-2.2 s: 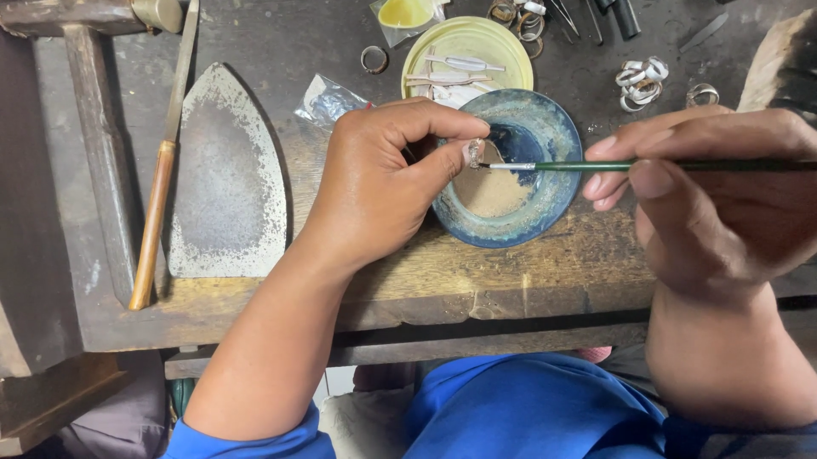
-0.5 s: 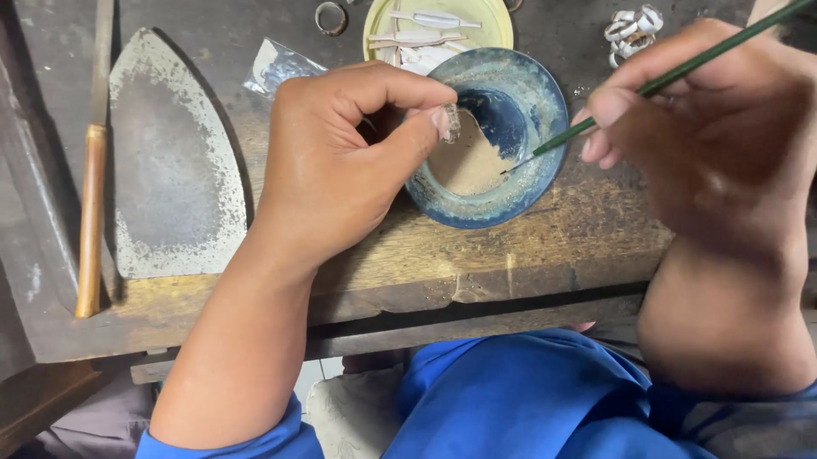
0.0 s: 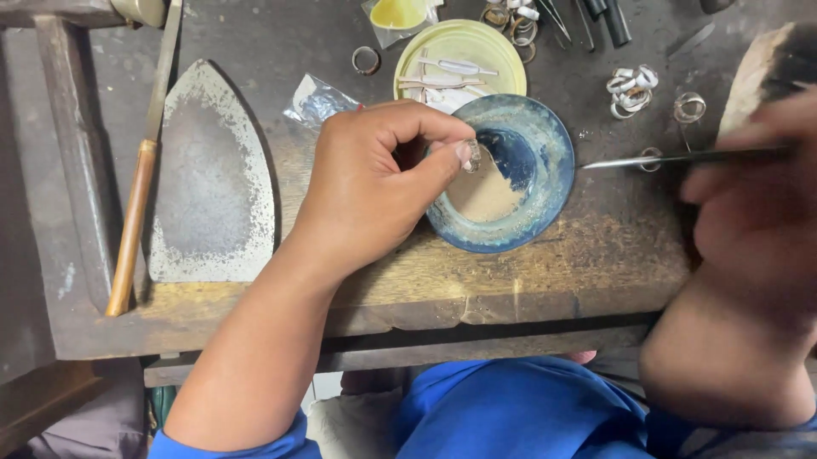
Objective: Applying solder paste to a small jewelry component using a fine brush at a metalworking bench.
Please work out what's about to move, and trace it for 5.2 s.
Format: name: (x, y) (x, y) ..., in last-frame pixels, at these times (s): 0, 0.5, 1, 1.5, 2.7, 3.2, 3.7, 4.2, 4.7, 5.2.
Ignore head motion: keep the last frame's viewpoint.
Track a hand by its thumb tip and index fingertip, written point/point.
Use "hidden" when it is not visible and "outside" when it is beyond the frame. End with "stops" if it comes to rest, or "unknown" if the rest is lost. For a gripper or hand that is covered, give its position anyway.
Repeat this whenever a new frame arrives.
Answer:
fine green-handled brush: (715, 157) (686, 95) (676, 97) (687, 168) (685, 175) (676, 177) (677, 116) (671, 114) (682, 173) (676, 173)
left hand: (463, 148)/(473, 145) (465, 144)/(477, 145) (464, 143)/(473, 141) (469, 145)/(477, 147) (466, 147)/(475, 156) (460, 149)/(471, 164) stops
right hand: outside/(752, 130) (612, 97)/(616, 116) (610, 100)/(611, 118) (678, 165)/(661, 148) (666, 178)/(691, 139) (660, 174)/(628, 173) (628, 102)/(626, 120) (612, 114)/(612, 129) (660, 169)/(625, 169) (659, 168)/(647, 159)

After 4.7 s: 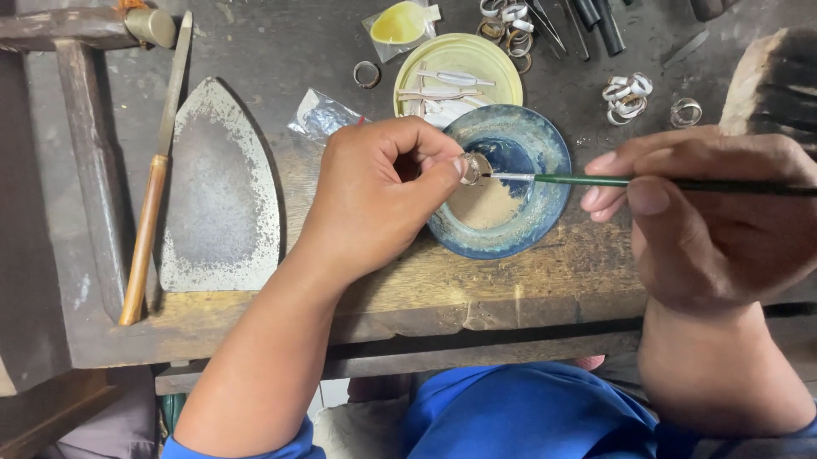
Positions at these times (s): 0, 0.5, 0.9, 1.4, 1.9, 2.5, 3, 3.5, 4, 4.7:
fine green-handled brush: (664, 184) (659, 183) (661, 186) (658, 187) (661, 156) (661, 195) (650, 100) (631, 96) (625, 98) (634, 96)
small silver ring: (472, 168) (471, 169) (474, 168) (474, 167) (470, 168) (467, 168) (457, 165) stops
left hand: (453, 162)/(456, 179) (456, 163)/(460, 176) (457, 162)/(460, 178) (465, 161)/(473, 160) (459, 161)/(465, 166) (456, 159)/(462, 172) (448, 159)/(451, 178) (448, 161)/(446, 183) stops
right hand: (642, 181)/(611, 180) (642, 179)/(632, 170) (634, 183)/(612, 174) (623, 183)/(608, 171) (593, 156)/(593, 176) (663, 202)/(644, 192) (606, 99)/(607, 110) (580, 96)/(587, 106) (576, 96)/(583, 107) (590, 92)/(593, 107)

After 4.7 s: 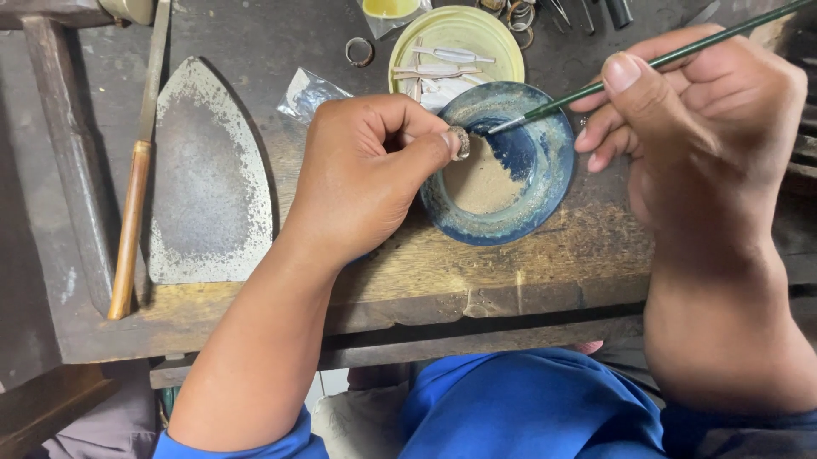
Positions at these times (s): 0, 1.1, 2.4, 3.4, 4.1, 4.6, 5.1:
fine green-handled brush: (651, 65) (671, 148) (649, 86) (627, 81) (657, 136) (658, 140) (651, 154)
small silver ring: (458, 143) (463, 143) (450, 125) (438, 116) (453, 131) stops
left hand: (451, 138)/(443, 162) (454, 138)/(459, 155) (441, 117)/(451, 112) (428, 108)/(435, 113) (445, 127)/(448, 145) stops
right hand: (604, 61)/(604, 79) (647, 151)/(637, 141) (626, 76)/(619, 85) (600, 67)/(598, 80) (630, 141)/(607, 123) (631, 138)/(623, 121) (619, 153)/(607, 141)

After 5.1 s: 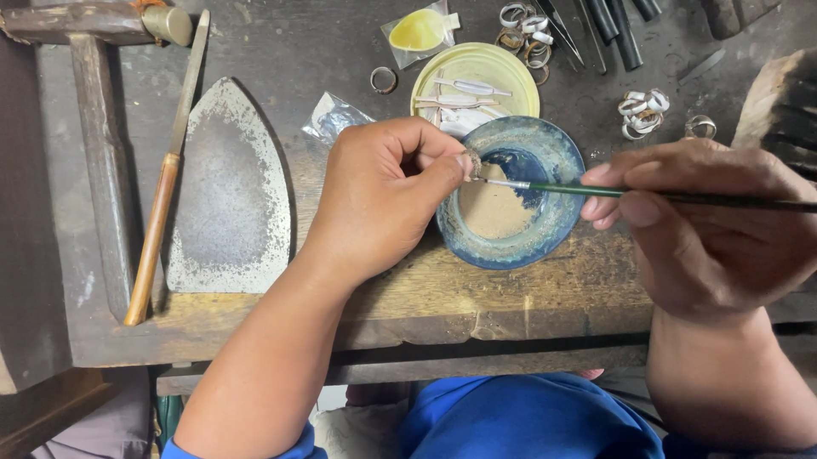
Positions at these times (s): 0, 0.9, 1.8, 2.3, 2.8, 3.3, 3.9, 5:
fine green-handled brush: (657, 195) (655, 127) (663, 135) (660, 184) (654, 187) (653, 195) (666, 124) (657, 182)
left hand: (463, 158)/(463, 178) (455, 161)/(450, 182) (456, 163)/(450, 182) (457, 164)/(448, 183) (456, 165)/(449, 183) (458, 163)/(450, 181) (465, 164)/(480, 155) (476, 161)/(477, 190)
right hand: (628, 193)/(616, 180) (612, 118)/(619, 131) (644, 124)/(634, 134) (634, 175)/(630, 173) (634, 185)/(650, 162) (634, 192)/(649, 165) (613, 117)/(619, 135) (648, 187)/(621, 165)

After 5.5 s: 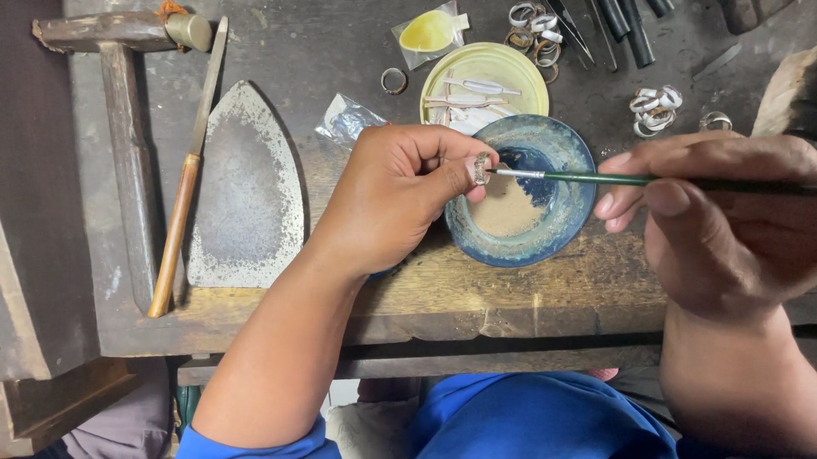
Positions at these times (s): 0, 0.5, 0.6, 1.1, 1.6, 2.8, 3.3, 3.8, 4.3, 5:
fine green-handled brush: (666, 182) (663, 193) (666, 192) (692, 184) (545, 215) (594, 191) (662, 134) (676, 150) (730, 173) (732, 147)
small silver ring: (483, 168) (485, 165) (485, 165) (494, 173) (515, 251) (534, 187) (519, 168) (522, 159) (530, 164) (522, 163)
left hand: (486, 163)/(487, 188) (479, 163)/(484, 192) (475, 164)/(481, 192) (482, 169)/(483, 188) (489, 239)/(490, 253) (517, 191)/(527, 174) (504, 169)/(512, 157) (507, 167)/(514, 153) (515, 167)/(522, 159) (509, 167)/(515, 156)
right hand: (662, 187)/(641, 162) (657, 196)/(624, 187) (664, 195)/(639, 179) (760, 190)/(718, 182) (545, 229)/(509, 221) (546, 187)/(546, 175) (619, 132)/(619, 113) (647, 136)/(631, 106) (684, 155)/(640, 135) (694, 149)/(665, 128)

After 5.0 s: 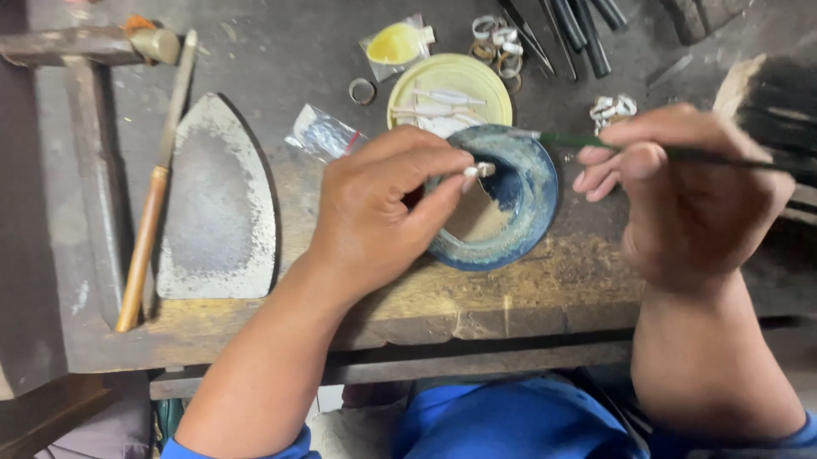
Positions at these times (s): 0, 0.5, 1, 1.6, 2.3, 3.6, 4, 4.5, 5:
fine green-handled brush: (670, 153) (634, 142) (648, 223) (620, 116) (605, 120) (632, 167) (628, 171) (623, 120) (603, 127)
small silver ring: (480, 170) (479, 166) (471, 170) (450, 154) (435, 137) (453, 168) (455, 169) (452, 158) (451, 153)
left hand: (468, 174)/(472, 164) (463, 163)/(468, 156) (458, 170)/(464, 162) (432, 156)/(441, 153) (419, 143)/(427, 140) (442, 164)/(455, 155) (441, 165)/(453, 156) (435, 157)/(447, 157) (434, 155)/(445, 155)
right hand: (635, 155)/(613, 135) (569, 157)/(576, 173) (626, 224)/(622, 234) (571, 124)/(576, 124) (555, 118)/(560, 131) (599, 168)/(612, 152) (599, 169)/(605, 160) (585, 115)/(588, 124) (559, 122)/(563, 132)

